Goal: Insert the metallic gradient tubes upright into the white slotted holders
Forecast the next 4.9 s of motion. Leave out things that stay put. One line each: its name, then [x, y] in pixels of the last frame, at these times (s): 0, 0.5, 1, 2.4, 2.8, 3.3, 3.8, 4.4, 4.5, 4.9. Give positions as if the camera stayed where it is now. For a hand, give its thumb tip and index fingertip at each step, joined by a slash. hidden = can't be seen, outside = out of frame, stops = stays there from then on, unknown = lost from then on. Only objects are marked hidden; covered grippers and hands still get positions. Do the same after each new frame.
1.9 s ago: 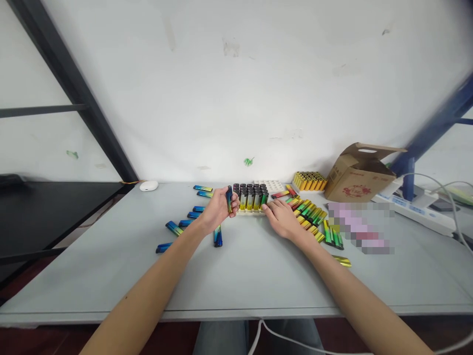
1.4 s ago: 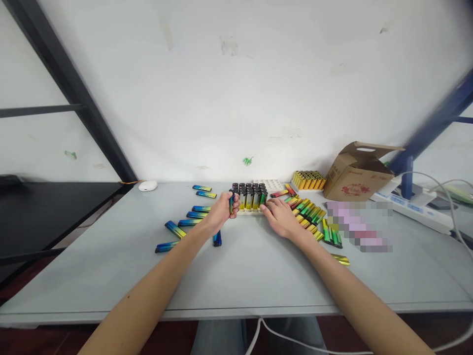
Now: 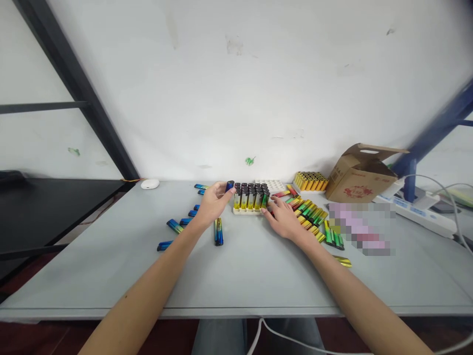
blue-yellow gradient lighter: [229, 187] [236, 200] stops
blue-yellow gradient lighter: [219, 232] [219, 232] [219, 232] [219, 232] [226, 218] [226, 215] [228, 215] [226, 193] [224, 188] [225, 193]
left hand: [237, 188]/[235, 188] [239, 202]/[237, 196] [242, 205]/[240, 201] [218, 219]/[220, 211] [227, 215]/[227, 204] [222, 222]/[231, 216] [231, 222]/[232, 217] [235, 191]/[230, 190] [234, 186]/[232, 189] [227, 181]/[230, 189]

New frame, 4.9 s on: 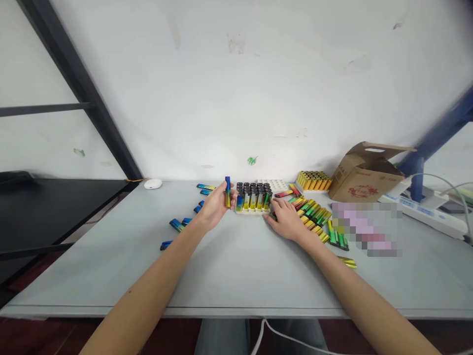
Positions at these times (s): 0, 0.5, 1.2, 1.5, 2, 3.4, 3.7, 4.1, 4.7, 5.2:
blue-yellow gradient lighter: [228, 192] [229, 194] [231, 199] [232, 199] [235, 201] [251, 211] [258, 201] [251, 206] [249, 204] [248, 202]
blue-yellow gradient lighter: [207, 192] [207, 192] [207, 192] [207, 192] [207, 192] [207, 192] [213, 193] [216, 194] [220, 200] [221, 200]
left hand: [230, 180]/[232, 188] [225, 180]/[235, 193] [232, 193]/[234, 197] [232, 192]/[235, 197] [234, 189]/[239, 199] [259, 218]/[258, 220] [224, 188]/[225, 192] [222, 199]/[219, 195] [224, 201]/[223, 202] [223, 203]/[225, 198]
right hand: [266, 215]/[269, 204] [266, 215]/[269, 208] [266, 215]/[268, 205] [266, 215]/[268, 206] [266, 215]/[269, 206] [259, 208]/[259, 204] [265, 202]/[267, 198] [257, 208]/[258, 201] [256, 208]/[252, 200] [257, 205]/[252, 200]

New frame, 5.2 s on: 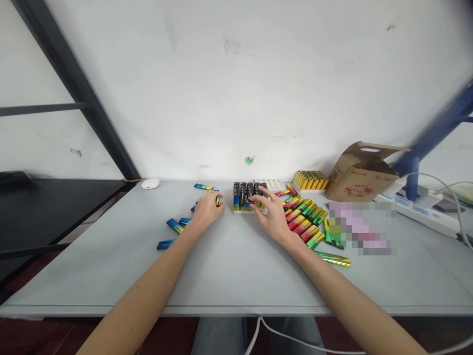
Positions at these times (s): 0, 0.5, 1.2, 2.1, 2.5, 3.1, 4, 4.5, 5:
blue-yellow gradient lighter: [218, 200] [218, 198] [220, 193] [218, 192] [221, 196] [223, 196] [228, 195] [246, 211] [252, 207]
left hand: [220, 203]/[222, 198] [220, 202]/[218, 194] [217, 199]/[223, 193] [216, 180]/[223, 191] [221, 187]/[223, 193] [224, 189]/[227, 194] [238, 191]/[239, 194] [254, 206]/[254, 209] [260, 214]/[260, 218]
right hand: [254, 205]/[249, 200] [253, 210]/[246, 195] [263, 205]/[268, 186] [264, 204]/[266, 190] [264, 204]/[267, 190] [264, 205]/[266, 190] [271, 199]/[270, 188] [266, 202]/[260, 198] [258, 205]/[257, 200]

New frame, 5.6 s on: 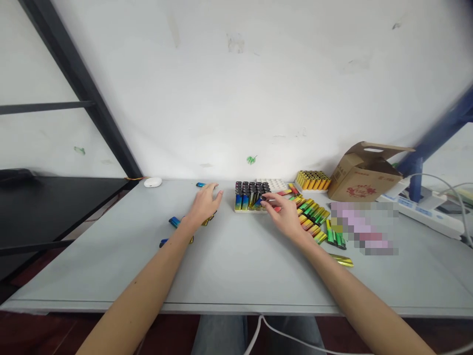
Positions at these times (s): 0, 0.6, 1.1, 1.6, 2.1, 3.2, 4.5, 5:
blue-yellow gradient lighter: [205, 184] [205, 184] [218, 194] [219, 199] [221, 186] [239, 202] [239, 207] [240, 208]
left hand: [223, 192]/[221, 187] [224, 198]/[218, 189] [225, 197]/[226, 192] [224, 201]/[220, 199] [225, 189]/[220, 186] [235, 190]/[239, 201] [240, 201]/[242, 205] [240, 198]/[244, 205]
right hand: [263, 203]/[261, 198] [261, 203]/[257, 198] [265, 204]/[264, 190] [265, 203]/[268, 187] [269, 189]/[267, 182] stops

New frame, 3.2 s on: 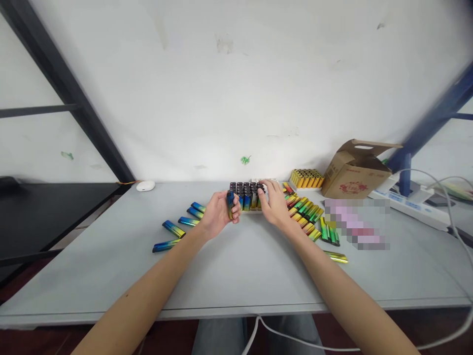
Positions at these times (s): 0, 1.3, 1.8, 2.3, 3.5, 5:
blue-yellow gradient lighter: [231, 204] [233, 209] [234, 209] [243, 206] [254, 202] [254, 203]
blue-yellow gradient lighter: [199, 208] [199, 208] [199, 208] [199, 208] hidden [210, 200]
left hand: [229, 191]/[234, 203] [234, 202]/[236, 207] [234, 199]/[238, 206] [248, 200]/[249, 203] [216, 196]/[215, 200] [216, 202]/[211, 209]
right hand: [260, 190]/[258, 183] [261, 190]/[258, 182] [262, 189]/[258, 181] [255, 193]/[249, 194] [256, 199]/[254, 195] [261, 198]/[257, 195]

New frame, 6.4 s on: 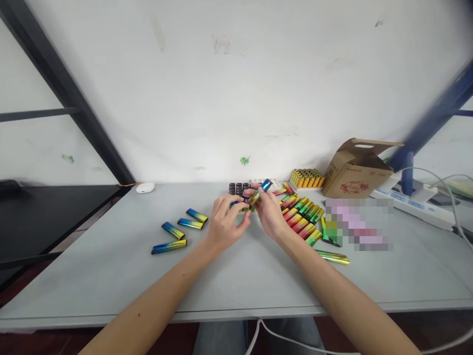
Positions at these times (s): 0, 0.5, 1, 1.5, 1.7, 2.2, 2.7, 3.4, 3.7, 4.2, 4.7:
blue-yellow gradient lighter: [259, 192] [260, 195] [251, 201] [249, 202] [247, 200] [245, 200] [244, 201] [246, 197] [249, 196] [269, 194] [265, 199]
left hand: [245, 211]/[248, 208] [258, 207]/[258, 213] [252, 203]/[259, 208] [252, 205]/[256, 210] [249, 202]/[253, 207] [248, 203]/[251, 205] [249, 205]/[250, 207] [247, 198]/[253, 206] [247, 199]/[254, 207] [252, 203]/[255, 214] [253, 205]/[255, 217]
right hand: [257, 188]/[253, 186] [266, 183]/[258, 194] [251, 199]/[245, 207] [252, 199]/[240, 204] [245, 203]/[238, 196] [244, 203]/[235, 194] [244, 204]/[234, 201] [244, 201]/[234, 194] [242, 201]/[237, 197] [275, 178]/[265, 196] [264, 185]/[265, 203]

